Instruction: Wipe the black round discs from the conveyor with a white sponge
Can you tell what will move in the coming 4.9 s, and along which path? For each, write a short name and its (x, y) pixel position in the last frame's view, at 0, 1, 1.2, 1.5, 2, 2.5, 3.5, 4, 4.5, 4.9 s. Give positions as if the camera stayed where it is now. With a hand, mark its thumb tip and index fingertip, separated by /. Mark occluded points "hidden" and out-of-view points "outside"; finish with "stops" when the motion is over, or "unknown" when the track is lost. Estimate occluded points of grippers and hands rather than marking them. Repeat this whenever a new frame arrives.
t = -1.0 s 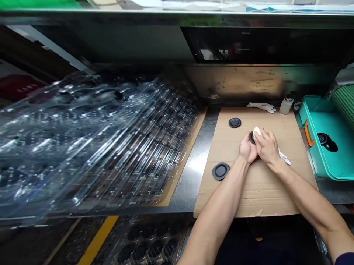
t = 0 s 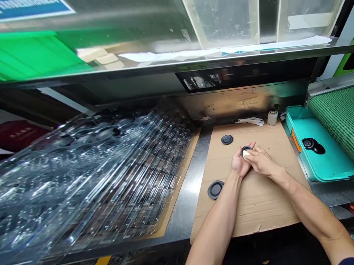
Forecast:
black round disc: (246, 152) (249, 151) (248, 151) (248, 157) (215, 192) (218, 190) (224, 178) (221, 178) stops
black round disc: (308, 144) (308, 144) (308, 144) (308, 144) (308, 144) (308, 144) (308, 144) (310, 146) (279, 140) (249, 150)
white half-round sponge: (247, 154) (247, 154) (251, 147) (268, 142) stops
left hand: (242, 146)/(251, 141) (244, 146)/(253, 142) (244, 146)/(251, 142) (242, 149)/(251, 148) (216, 183)/(212, 183) (216, 183)/(218, 176) (227, 183)/(225, 169) (311, 154)/(310, 146) (282, 136)/(285, 132) (243, 146)/(253, 143)
right hand: (250, 160)/(246, 160) (249, 159)/(247, 158) (252, 154)/(250, 153) (267, 145)/(266, 146) (265, 145)/(264, 143) stops

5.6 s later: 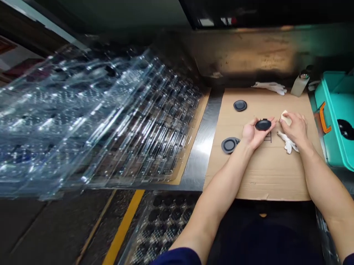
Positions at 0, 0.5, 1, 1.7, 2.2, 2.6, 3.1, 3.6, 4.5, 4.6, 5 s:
black round disc: (263, 125) (258, 122) (259, 121) (266, 125) (271, 129) (271, 128) (270, 130) (270, 130) (260, 123) stops
crumpled white cloth: (288, 143) (288, 143) (281, 125) (276, 126) (277, 125) (277, 126) (276, 125) (275, 127) (283, 118) stops
left hand: (257, 117)/(259, 120) (240, 127)/(258, 124) (250, 113)/(262, 113) unknown
right hand: (282, 120)/(283, 116) (275, 123)/(284, 120) (274, 119)/(275, 121) (274, 124)/(273, 125) (275, 124)/(275, 128) (274, 124)/(273, 127) (274, 123)/(272, 126) (273, 123)/(272, 126) (281, 116)/(280, 119) (280, 117)/(279, 120) (280, 115)/(278, 113)

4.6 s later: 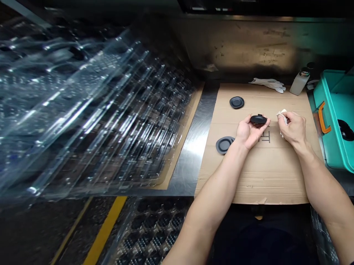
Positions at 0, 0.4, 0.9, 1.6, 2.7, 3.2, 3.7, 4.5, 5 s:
black round disc: (258, 120) (259, 121) (263, 122) (259, 121) (260, 125) (265, 124) (262, 124) (268, 129) (261, 125)
white half-round sponge: (290, 116) (290, 116) (290, 116) (290, 116) (265, 124) (273, 127) (269, 118) (275, 119) (263, 127)
crumpled white cloth: (283, 116) (284, 114) (264, 129) (278, 133) hidden (290, 137) stops
left hand: (250, 115)/(257, 112) (253, 115)/(260, 110) (256, 117)/(264, 112) (252, 116)/(260, 111) (258, 116)/(268, 113) (258, 116)/(268, 115) (258, 118)/(269, 115) (263, 120)/(272, 117) (257, 118)/(267, 115)
right hand: (280, 115)/(279, 118) (281, 113)/(278, 111) (262, 129)/(260, 129) (275, 121)/(275, 127) (263, 126)/(262, 119) (270, 124)/(267, 122) (266, 122)/(268, 120) (274, 119)/(276, 120) (268, 123)/(272, 120)

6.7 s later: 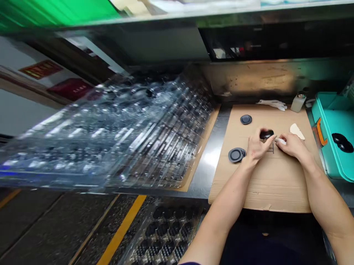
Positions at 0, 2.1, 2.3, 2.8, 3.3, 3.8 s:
black round disc: (267, 134) (237, 155) stops
black round disc: hidden (345, 118) (274, 136) (266, 136) (274, 142) (274, 140)
crumpled white cloth: (280, 141) (299, 149) (293, 141) (287, 132) (282, 138) (291, 137)
left hand: (276, 138)/(270, 132) (353, 114)/(340, 111) (270, 129)/(280, 130) (259, 129)/(274, 131) (272, 129)/(279, 139) (272, 130)/(278, 137)
right hand: (280, 143)/(282, 143) (280, 147)/(280, 144) (282, 142)/(279, 141) (282, 132)/(280, 132) (277, 137)/(276, 137) (282, 134)/(279, 135)

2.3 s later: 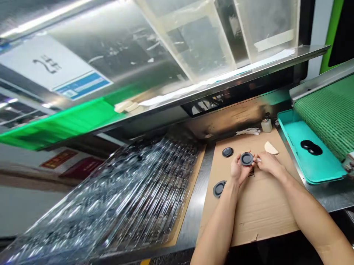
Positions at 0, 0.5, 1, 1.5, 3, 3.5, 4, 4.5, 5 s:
black round disc: (247, 159) (241, 160) (247, 165) (246, 163) (240, 158) (243, 159) (244, 158) (242, 160) (238, 163)
white half-round sponge: (270, 149) (270, 149) (270, 149) (270, 149) (242, 154) (248, 155) (249, 152) (252, 152) (265, 146)
crumpled white cloth: (256, 160) (251, 154) (252, 159) (255, 157) (261, 180) stops
left hand: (241, 153)/(250, 151) (234, 156)/(246, 154) (241, 154)/(251, 160) (241, 155)/(250, 158) (237, 152)/(241, 149) (238, 153)/(243, 150) (239, 155)/(242, 151) (236, 155)/(240, 152) (246, 164)/(232, 149)
right hand: (259, 161)/(257, 160) (252, 153)/(253, 153) (251, 158)/(251, 159) (253, 154)/(253, 155) (241, 163)/(242, 159) (246, 160)/(247, 151) (247, 157)/(249, 153) (252, 151)/(255, 148) (263, 146)/(267, 143)

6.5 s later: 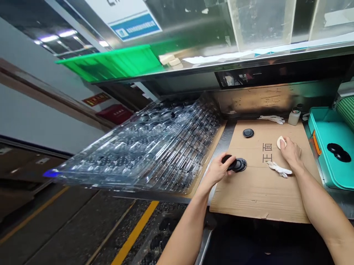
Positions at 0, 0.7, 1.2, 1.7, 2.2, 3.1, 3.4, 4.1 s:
black round disc: (230, 162) (242, 165) (245, 163) (249, 166) outside (264, 212) (264, 212) hidden
red air blow gun: hidden hidden outside outside outside (275, 233) (275, 231) (276, 243)
left hand: (237, 156)/(234, 159) (248, 172)/(242, 153) (250, 172)/(246, 155) (252, 174)/(253, 162) outside (268, 212)/(265, 204) (267, 209)/(265, 203) (270, 228)/(268, 216)
right hand: (282, 141)/(284, 139) (282, 143)/(283, 143) (292, 167)/(291, 163) outside outside (278, 242)/(283, 238) (277, 238)/(282, 234) (280, 253)/(284, 244)

